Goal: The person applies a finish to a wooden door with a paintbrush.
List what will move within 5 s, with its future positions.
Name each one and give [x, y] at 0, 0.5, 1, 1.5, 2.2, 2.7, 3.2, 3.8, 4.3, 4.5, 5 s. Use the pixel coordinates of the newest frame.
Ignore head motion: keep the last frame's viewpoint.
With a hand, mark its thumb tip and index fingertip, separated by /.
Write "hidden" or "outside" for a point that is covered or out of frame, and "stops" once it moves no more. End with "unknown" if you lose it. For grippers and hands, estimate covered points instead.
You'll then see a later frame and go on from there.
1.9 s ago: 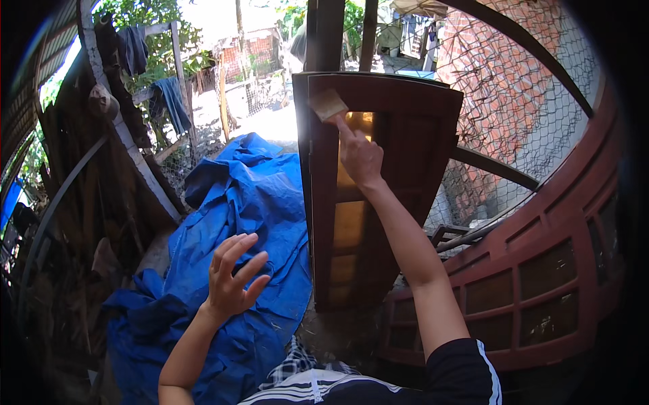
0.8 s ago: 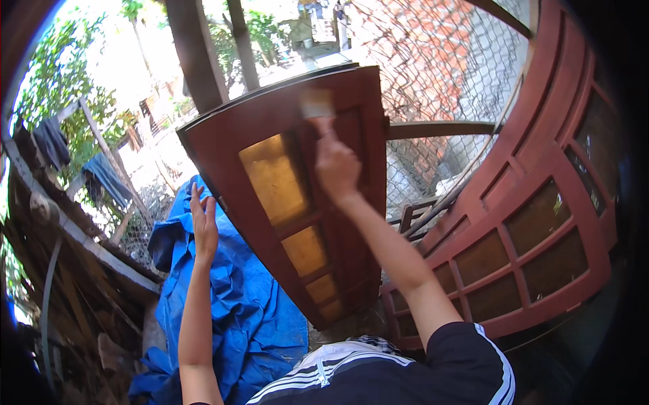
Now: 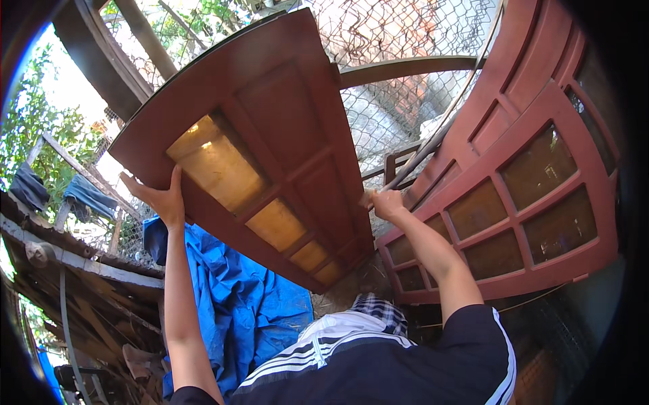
wooden-handled paintbrush: [368, 199] [315, 125] [280, 125] [335, 154] [293, 160] [254, 221] [268, 260] [255, 267] [273, 261] [303, 252] [296, 247]
dark red door with one column of amber panes: [279, 177] [275, 180] [275, 181] [282, 185] [276, 185] [276, 185] [274, 190] [274, 194] stops
left hand: [173, 164]/[124, 171] [179, 164]/[133, 159] [174, 167]/[129, 164] [179, 169]/[135, 164] [144, 181]/[119, 179] [136, 186]/[121, 175] [135, 187]/[119, 175] [163, 174]/[123, 174] [169, 170]/[130, 169] [165, 174]/[127, 174] [164, 175]/[125, 174]
right hand: [373, 202]/[366, 194] [330, 141]/[319, 119] [295, 143]/[284, 125] [344, 164]/[340, 157] [305, 173]/[299, 162] [273, 230]/[255, 219] [283, 268]/[265, 257] [271, 281]/[258, 268] [285, 273]/[275, 260] [305, 267]/[300, 253] [296, 260]/[296, 249]

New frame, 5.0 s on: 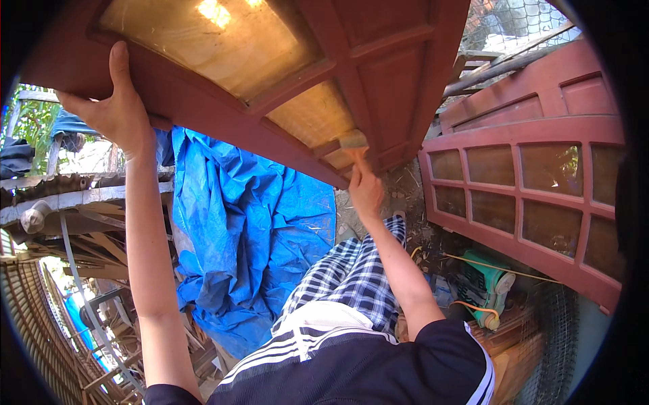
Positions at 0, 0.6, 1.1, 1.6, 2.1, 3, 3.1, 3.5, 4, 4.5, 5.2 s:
wooden-handled paintbrush: [357, 151] [374, 132] [375, 123] [418, 91] [439, 86] [436, 116] [425, 106] [421, 140] [418, 143] [411, 148] [416, 153]
dark red door with one column of amber panes: [345, 73] [340, 67] [348, 62] [344, 63] [336, 66] [324, 74] [320, 72] [333, 103] [354, 107] [354, 112] [319, 114]
left hand: [127, 38]/[62, 72] [132, 39]/[64, 71] [151, 23]/[79, 55] [144, 27]/[69, 66] [148, 21]/[89, 58] [222, 135]/[194, 132] [252, 139]/[224, 134] [244, 146]/[234, 137] [250, 138]/[239, 124] [255, 140]/[247, 124] [232, 165]/[226, 148]
right hand: [356, 169]/[356, 153] [369, 156]/[376, 135] [377, 140]/[380, 125] [416, 116]/[421, 96] [441, 109]/[442, 88] [439, 133]/[438, 117] [430, 126]/[428, 110] [422, 153]/[421, 141] [422, 154]/[420, 148] [411, 161]/[411, 151] [414, 160]/[418, 149]

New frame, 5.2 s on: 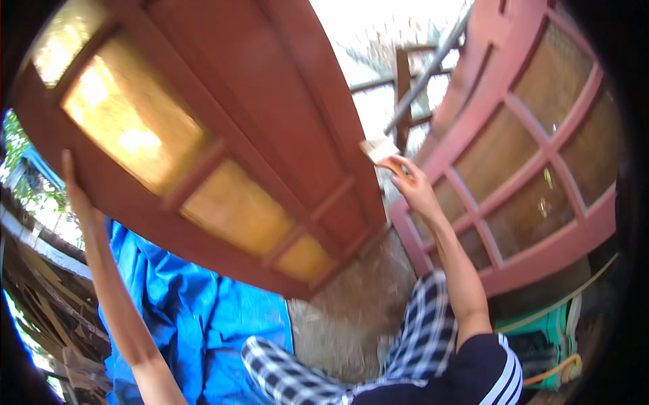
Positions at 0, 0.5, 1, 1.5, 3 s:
wooden-handled paintbrush: [386, 159] [346, 53] hidden hidden hidden
dark red door with one column of amber panes: [208, 116] [179, 69] [205, 40] [239, 17] outside
left hand: [62, 157]/[74, 147] [54, 152]/[71, 137] [76, 94]/[97, 87] [95, 53]/[108, 54] [128, 30]/[104, 39]
right hand: [387, 173]/[386, 151] [313, 45]/[303, 45] [345, 37]/[332, 32] [388, 43]/[372, 38] [410, 59]/[397, 51]

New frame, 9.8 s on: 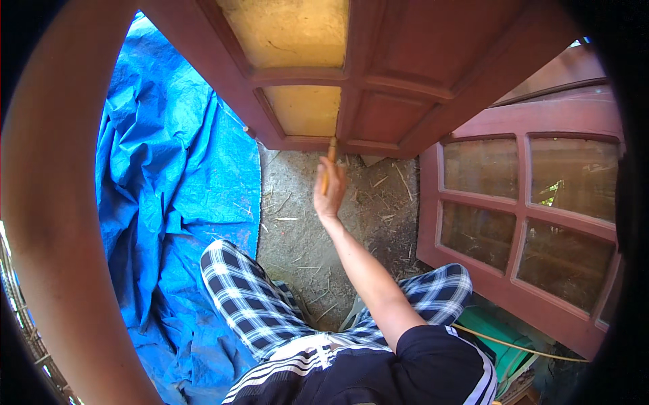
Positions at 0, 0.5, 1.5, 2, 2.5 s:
wooden-handled paintbrush: [330, 160] [257, 125] [464, 264] hidden hidden
right hand: [319, 166]/[321, 158] [245, 149]/[240, 118] [464, 259]/[473, 244] unknown

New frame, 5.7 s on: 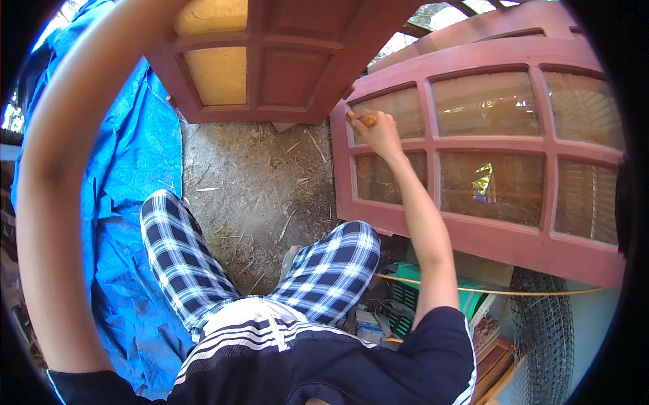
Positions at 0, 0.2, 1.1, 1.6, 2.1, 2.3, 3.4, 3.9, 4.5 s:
wooden-handled paintbrush: [362, 119] [362, 123] [344, 193] [336, 170] [335, 208] [321, 193] [478, 248] [474, 273] [472, 289]
left hand: outside [389, 53]/[409, 51] [372, 57]/[382, 53] [369, 56]/[379, 54] [368, 59]/[379, 57] [365, 56]/[378, 53] [383, 65]/[398, 58] [392, 79]/[408, 69] [393, 78]/[417, 69]
right hand: [358, 119]/[356, 115] [355, 124]/[356, 122] [345, 190]/[343, 189] [336, 172]/[337, 172] [332, 222]/[335, 221] [317, 196]/[324, 195] [460, 254]/[467, 243] [470, 275]/[476, 271] [468, 299]/[471, 291]

